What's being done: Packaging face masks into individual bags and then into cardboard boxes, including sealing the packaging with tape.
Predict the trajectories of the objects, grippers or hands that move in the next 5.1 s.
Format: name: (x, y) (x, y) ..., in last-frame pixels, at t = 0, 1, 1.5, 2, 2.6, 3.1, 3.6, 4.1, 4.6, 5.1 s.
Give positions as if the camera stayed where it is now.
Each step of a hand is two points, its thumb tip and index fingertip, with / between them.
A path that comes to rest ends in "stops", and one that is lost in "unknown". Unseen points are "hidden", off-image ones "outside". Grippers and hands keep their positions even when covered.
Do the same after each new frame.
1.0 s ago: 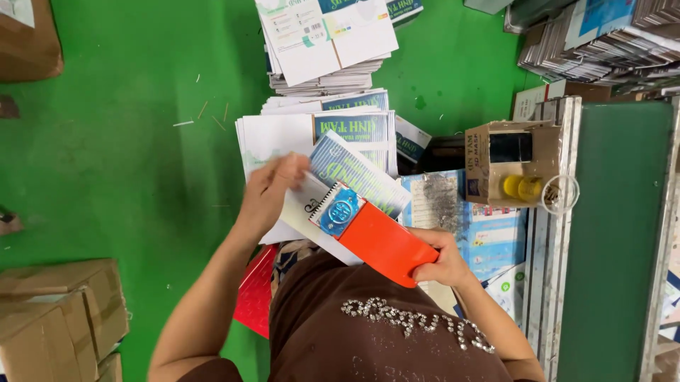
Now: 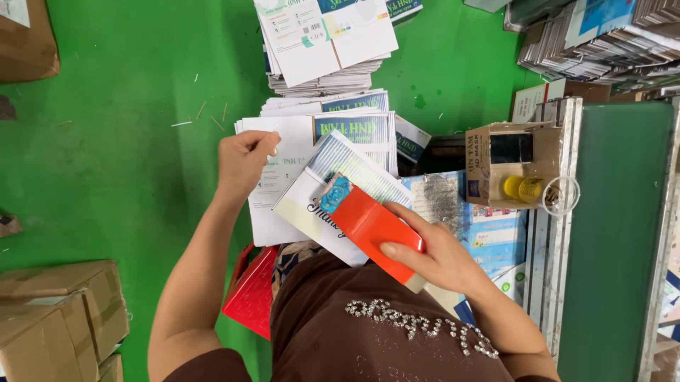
orange tape dispenser: (374, 228) (439, 269) (480, 250) (484, 271) stops
white and blue assembled mask box: (338, 193) (385, 203) (356, 172) (352, 174) (397, 157) (384, 76) (368, 43) (415, 33) stops
flat white and blue mask box: (278, 202) (278, 202) (278, 202) (278, 202) (278, 202) (278, 202) (278, 202) (278, 202) (345, 219) (404, 179)
left hand: (278, 143)/(280, 146) (322, 177)/(310, 163) (246, 178)/(253, 180) (262, 192)/(263, 178) (311, 253)/(291, 188) (302, 151)/(295, 125) (334, 125)/(316, 115) (331, 184)/(322, 154) (342, 197)/(341, 176) (394, 223)/(380, 210)
right hand: (387, 250)/(389, 208) (430, 290)/(431, 250) (438, 267)/(463, 247) (383, 210)/(393, 188) (395, 214)/(388, 219) (419, 254)/(399, 244) (420, 315)/(414, 308) (405, 289)/(404, 279) (406, 278)/(406, 264) (395, 190)/(441, 151)

